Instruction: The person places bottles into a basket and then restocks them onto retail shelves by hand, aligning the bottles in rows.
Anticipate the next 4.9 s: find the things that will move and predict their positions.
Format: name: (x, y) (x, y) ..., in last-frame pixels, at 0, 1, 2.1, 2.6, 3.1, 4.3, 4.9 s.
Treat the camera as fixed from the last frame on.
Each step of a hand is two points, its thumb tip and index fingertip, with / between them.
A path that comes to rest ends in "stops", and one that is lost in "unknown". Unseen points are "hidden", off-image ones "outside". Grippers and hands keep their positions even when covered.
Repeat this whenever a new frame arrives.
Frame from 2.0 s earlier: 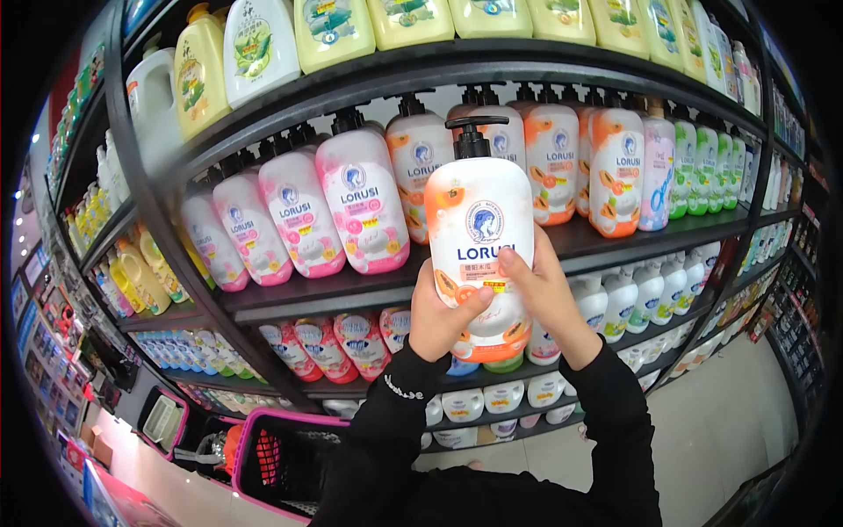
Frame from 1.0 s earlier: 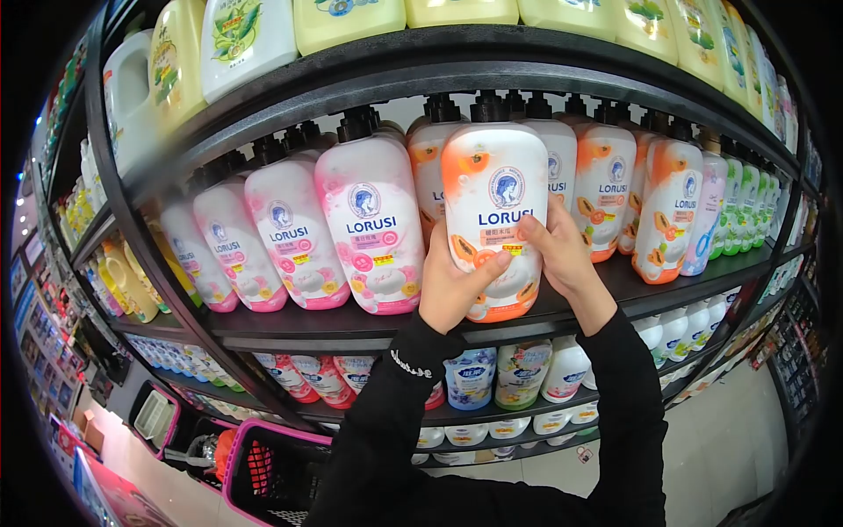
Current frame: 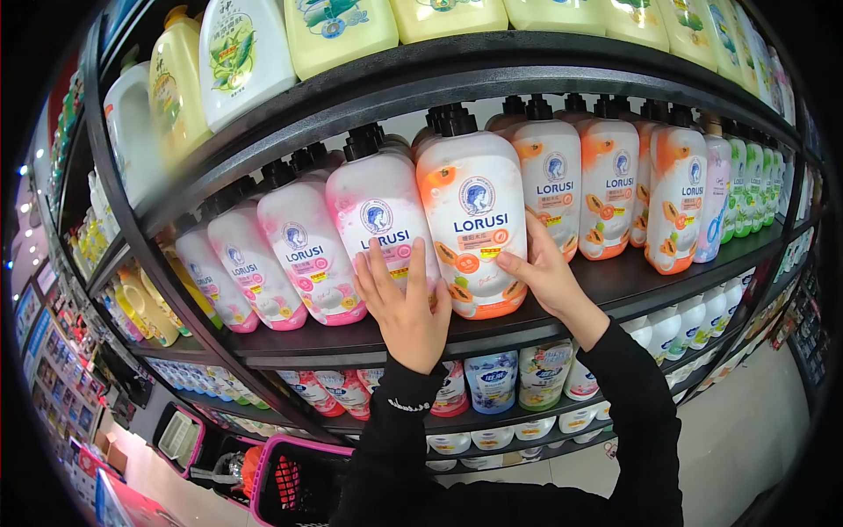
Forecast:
white and orange LORUSI pump bottle: hidden hidden hidden hidden (358, 505) (382, 503) (379, 504)
left hand: (433, 287)/(417, 244) (480, 309)/(450, 259) (505, 470)/(510, 438) outside outside (398, 502)/(408, 510) (394, 504)/(395, 507)
right hand: (501, 256)/(504, 209) (492, 260)/(504, 209) (539, 437)/(534, 414) outside outside (391, 516)/(387, 498) (391, 516)/(385, 499)

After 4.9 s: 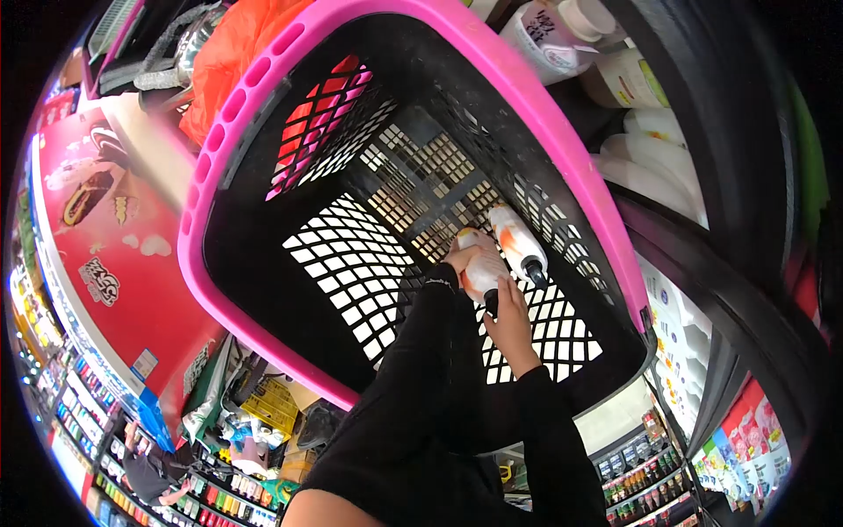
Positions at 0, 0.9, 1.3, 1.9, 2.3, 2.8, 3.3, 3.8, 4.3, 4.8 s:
white and orange LORUSI pump bottle: (481, 266) outside outside hidden hidden hidden hidden hidden hidden hidden
left hand: (480, 246)/(467, 232) (462, 513)/(485, 477) outside unknown
right hand: (490, 316)/(505, 277) (467, 512)/(496, 519) outside unknown

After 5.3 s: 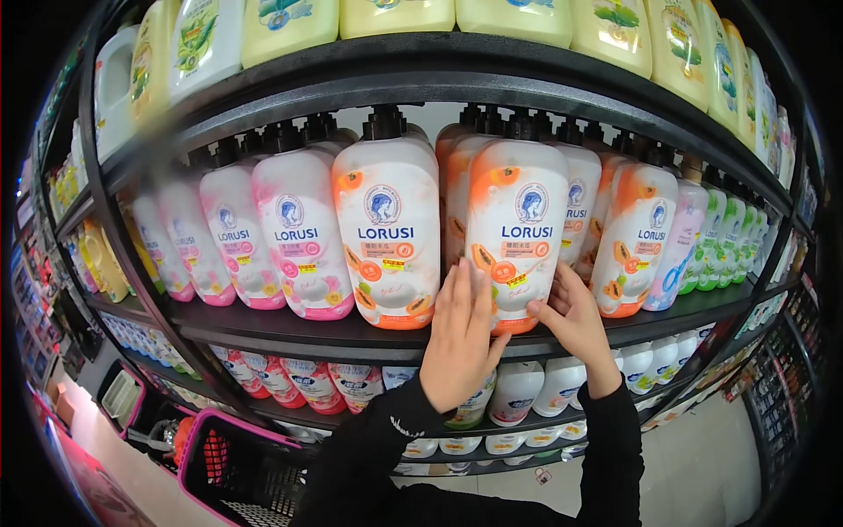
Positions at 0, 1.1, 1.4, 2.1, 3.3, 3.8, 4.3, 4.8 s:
white and orange LORUSI pump bottle: (516, 233) (496, 231) (494, 242) stops
left hand: (505, 335)/(484, 270) (500, 361)/(491, 299) (500, 434)/(513, 413) outside/(423, 522) (265, 487)/(265, 483) (299, 478)/(307, 486) (319, 472)/(326, 476) (325, 491)/(331, 493)
right hand: (530, 303)/(547, 252) (515, 313)/(543, 258) (553, 385)/(558, 349) outside (292, 511)/(290, 501) (311, 489)/(314, 472) (315, 485)/(314, 472) (315, 494)/(313, 484)

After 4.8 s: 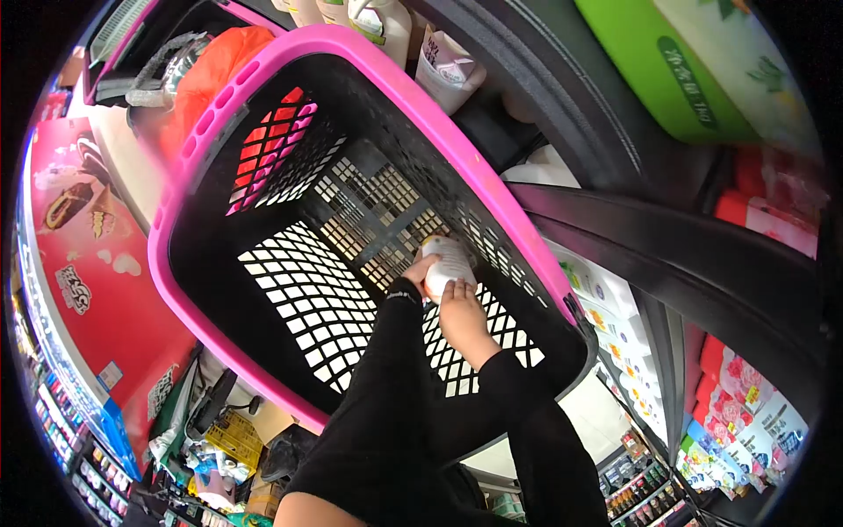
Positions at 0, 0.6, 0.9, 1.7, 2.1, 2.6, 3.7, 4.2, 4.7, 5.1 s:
white and orange LORUSI pump bottle: (448, 269) (421, 308) (430, 360) outside hidden hidden hidden hidden hidden hidden
left hand: (446, 271)/(443, 268) (411, 287)/(402, 268) (411, 338)/(414, 304) outside outside unknown
right hand: (450, 308)/(455, 283) (470, 360)/(468, 326) (473, 407)/(493, 370) outside unknown

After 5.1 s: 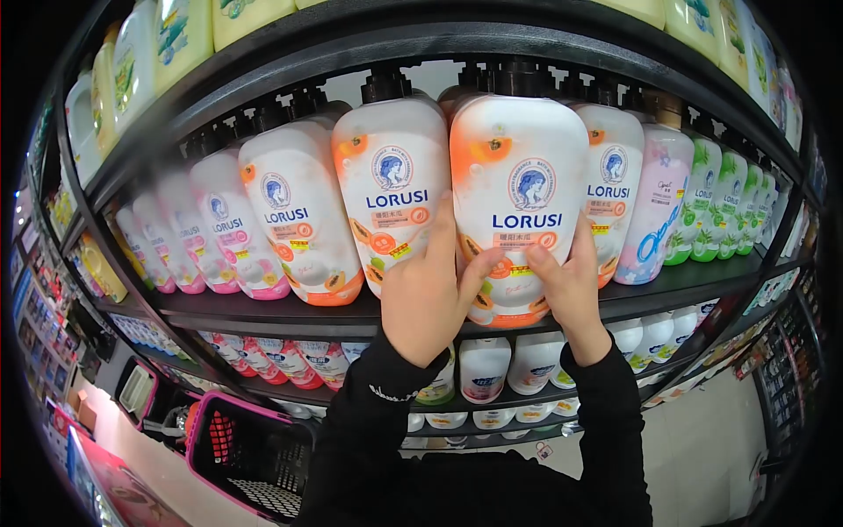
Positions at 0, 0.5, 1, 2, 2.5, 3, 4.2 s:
white and orange LORUSI pump bottle: (519, 207) (502, 200) (496, 197) (495, 193) (507, 191) (506, 189) (494, 193)
left hand: (496, 257)/(443, 200) (495, 294)/(435, 205) (495, 293)/(441, 199) (498, 292)/(440, 201) (499, 289)/(447, 202) (494, 299)/(463, 219) (520, 396)/(546, 342)
right hand: (526, 246)/(547, 194) (512, 242)/(543, 189) (524, 246)/(561, 186) (508, 256)/(557, 192) (519, 262)/(558, 200) (519, 278)/(542, 209) (581, 373)/(589, 350)

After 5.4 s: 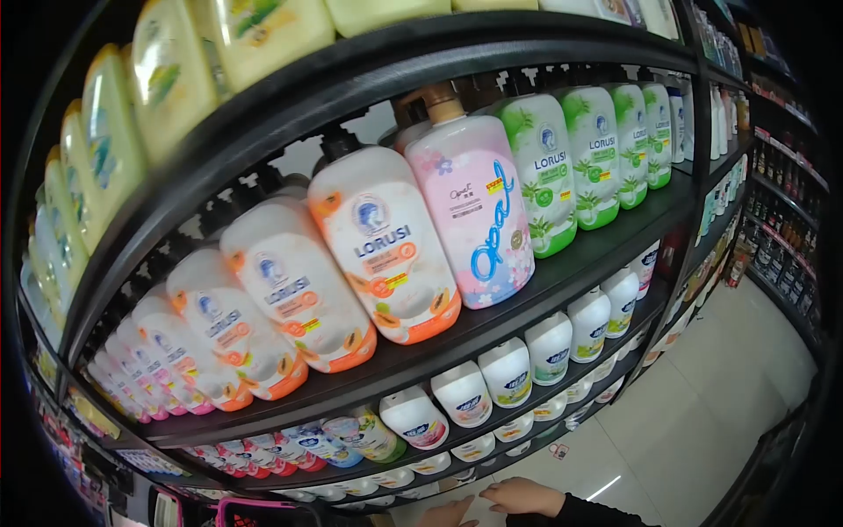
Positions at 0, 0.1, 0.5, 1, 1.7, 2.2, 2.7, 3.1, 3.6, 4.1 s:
left hand: (469, 523)/(467, 496) outside/(458, 507) outside (547, 520)/(540, 500) (557, 493)/(540, 465) (481, 412)/(466, 370) (519, 332)/(505, 277) (519, 329)/(512, 279) (515, 323)/(495, 274) (511, 317)/(489, 268)
right hand: (492, 509)/(487, 497) (484, 526)/(476, 512) outside (579, 518)/(570, 501) (607, 474)/(595, 461) (599, 346)/(579, 316) (469, 134)/(476, 93) (437, 116)/(439, 97) (425, 114)/(428, 99) (428, 107)/(427, 101)

